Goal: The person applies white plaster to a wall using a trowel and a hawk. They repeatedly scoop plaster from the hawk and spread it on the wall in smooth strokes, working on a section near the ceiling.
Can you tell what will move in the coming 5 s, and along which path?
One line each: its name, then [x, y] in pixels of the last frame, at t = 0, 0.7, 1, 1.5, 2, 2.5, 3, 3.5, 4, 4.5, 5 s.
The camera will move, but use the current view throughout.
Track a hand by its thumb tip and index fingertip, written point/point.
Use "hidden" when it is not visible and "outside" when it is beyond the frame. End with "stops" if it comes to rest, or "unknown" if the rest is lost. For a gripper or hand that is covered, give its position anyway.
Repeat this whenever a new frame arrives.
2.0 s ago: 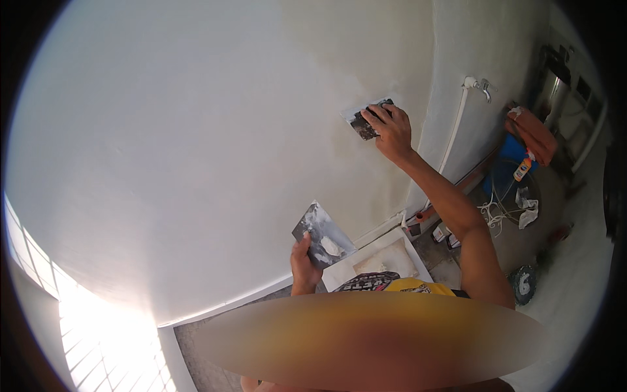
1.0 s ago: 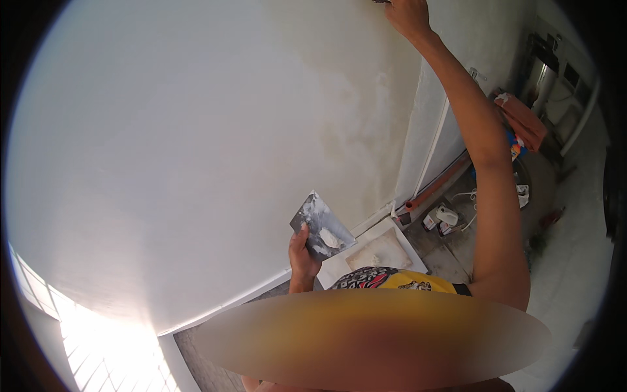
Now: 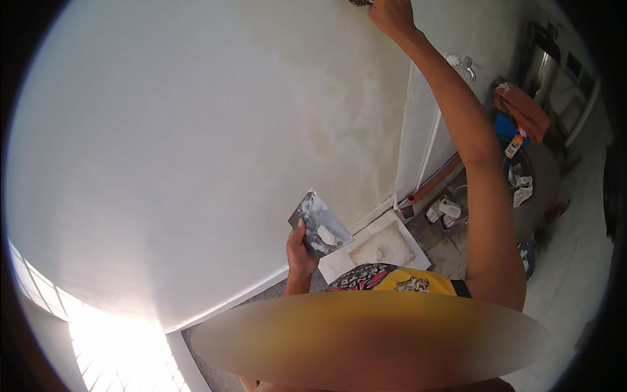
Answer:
dark metal plastering scraper: [361, 3] [329, 115] [388, 38] [411, 68] [286, 68] [339, 78] [380, 33] [413, 73] [308, 42] [391, 36] [387, 53]
right hand: [379, 5]/outside [341, 122]/[335, 99] [371, 53]/[382, 48] [392, 73]/[404, 63] [316, 65]/[287, 36] [349, 89]/[327, 73] [366, 54]/[382, 40] [400, 80]/[408, 73] [332, 53]/[317, 25] [406, 50]/[389, 27] [398, 67]/[390, 40]

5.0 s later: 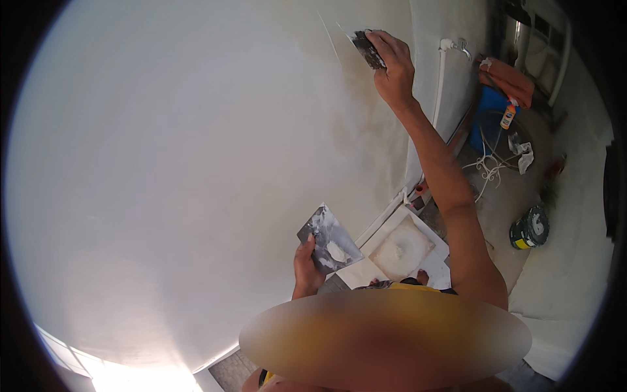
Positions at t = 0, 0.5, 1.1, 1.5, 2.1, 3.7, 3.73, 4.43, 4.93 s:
dark metal plastering scraper: [367, 48] [368, 47] [350, 134] [378, 92] [343, 58] [344, 15] [352, 30] [341, 66] [314, 0]
right hand: [381, 60]/[367, 34] [378, 58]/[361, 36] [359, 140]/[352, 122] [363, 102]/[373, 95] [329, 74]/[343, 66] [360, 14]/outside [366, 34]/[347, 14] [331, 91]/[348, 72] outside

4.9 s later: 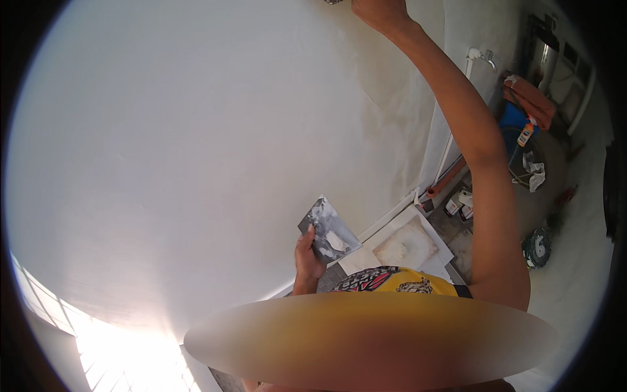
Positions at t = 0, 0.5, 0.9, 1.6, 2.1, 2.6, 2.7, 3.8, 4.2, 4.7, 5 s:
dark metal plastering scraper: [333, 2] [375, 154] [402, 180] [397, 109] [323, 28] [394, 138] [413, 108] [363, 92] [368, 64] [396, 174] [394, 209]
metal hawk plate with white plaster: [328, 230] [329, 225] [339, 207] [346, 251] [359, 233] [345, 238] [344, 238] [343, 229] [344, 234] [343, 233] [362, 211]
left hand: [311, 226]/[323, 220] [312, 224]/[324, 214] [326, 203]/[339, 193] [330, 253]/[337, 241] [343, 233]/[351, 220] [329, 237]/[338, 224] [327, 236]/[336, 223] [326, 227]/[335, 214] [327, 234]/[335, 220] [325, 235]/[335, 221] [341, 208]/[351, 198]
right hand: outside [381, 170]/[369, 152] [416, 179]/[393, 168] [405, 115]/[389, 108] [341, 6]/outside [398, 141]/[393, 126] [408, 122]/[412, 107] [353, 120]/[368, 93] [388, 73]/[370, 51] [395, 186]/[392, 171] [396, 218]/[389, 211]

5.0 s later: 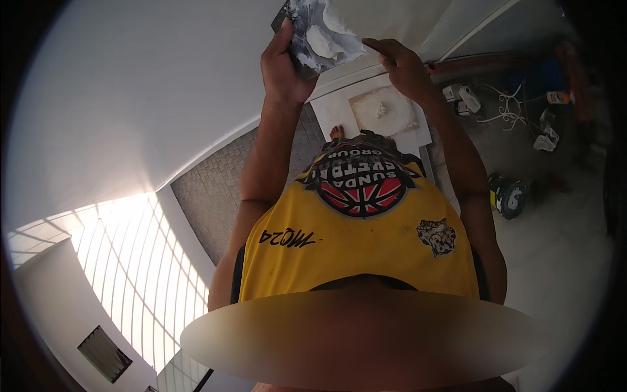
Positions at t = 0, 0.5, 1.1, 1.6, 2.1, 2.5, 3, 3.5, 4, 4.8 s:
dark metal plastering scraper: [375, 48] [415, 43] [373, 56] [418, 47] [380, 42] [398, 13] hidden hidden hidden hidden
metal hawk plate with white plaster: [318, 34] [398, 62] [334, 39] [314, 34] [314, 8] outside [271, 20] [262, 44] [276, 88] [291, 64]
left hand: [284, 25]/[305, 13] [380, 83]/[396, 61] [312, 25]/[330, 24] [282, 25]/[297, 17] outside outside [241, 19]/[262, 4] [238, 43]/[255, 29] [256, 89]/[265, 77] [267, 63]/[283, 51]
right hand: [374, 61]/[368, 49] [420, 51]/[400, 41] [384, 68]/[366, 43] [432, 47]/[428, 40] [410, 56]/[375, 37] [403, 17]/[390, 2] unknown

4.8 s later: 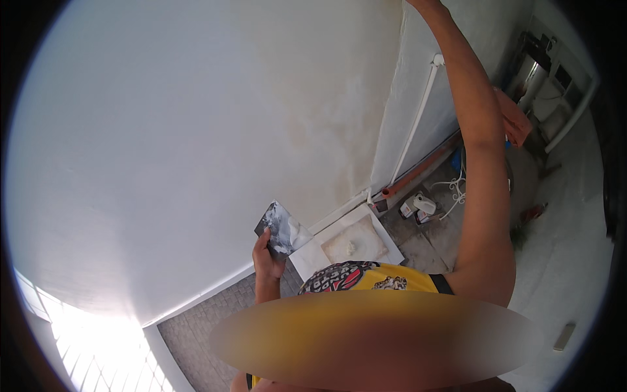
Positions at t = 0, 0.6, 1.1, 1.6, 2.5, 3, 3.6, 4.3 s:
dark metal plastering scraper: [388, 73] [369, 127] [363, 39] [372, 16] [389, 56] [372, 30] [342, 202] [359, 113]
metal hawk plate with white plaster: [282, 230] [295, 208] [283, 183] [260, 248] [270, 231] [267, 232] [305, 189] [288, 229]
left hand: [267, 230]/[276, 221] [281, 204]/[291, 196] [268, 182]/[280, 171] [247, 247]/[254, 237] [252, 229]/[263, 217] [251, 229]/[263, 215] [294, 205]/[297, 183] [280, 230]/[283, 229]
right hand: outside [369, 140]/[363, 122] [386, 48]/[358, 27] [390, 17]/[360, 6] [400, 63]/[384, 42] [384, 43]/[370, 20] [359, 191]/[349, 186] [354, 126]/[364, 115]

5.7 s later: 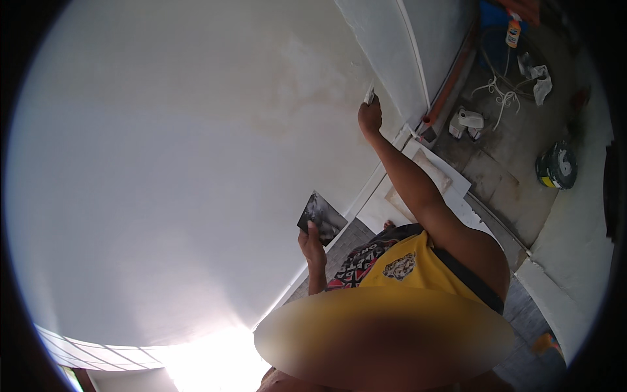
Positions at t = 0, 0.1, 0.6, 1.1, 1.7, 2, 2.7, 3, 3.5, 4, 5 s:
dark metal plastering scraper: [369, 95] [370, 89] [301, 21] [345, 73] [300, 8] [353, 26] [350, 28] [309, 4] [328, 59] [330, 15] [275, 126]
metal hawk plate with white plaster: [321, 219] [321, 218] [321, 216] [322, 221] [321, 218] [320, 216] [323, 216] [323, 214] [327, 211] [325, 216] [317, 168]
left hand: [310, 222]/[316, 216] [310, 222]/[315, 216] [309, 219]/[314, 212] [310, 222]/[316, 218] [309, 219]/[314, 214] [307, 219]/[313, 212] [307, 218]/[313, 210] [306, 216]/[313, 208] [311, 215]/[316, 207] [309, 218]/[315, 211] [307, 167]/[318, 159]
right hand: [364, 106]/[369, 96] [363, 103]/[366, 97] [310, 47]/[308, 27] [350, 86]/[350, 68] [301, 32]/[312, 14] [359, 44]/[357, 26] [344, 43]/[352, 36] [322, 29]/[322, 7] [342, 75]/[343, 54] [331, 35]/[340, 15] [290, 129]/[276, 116]

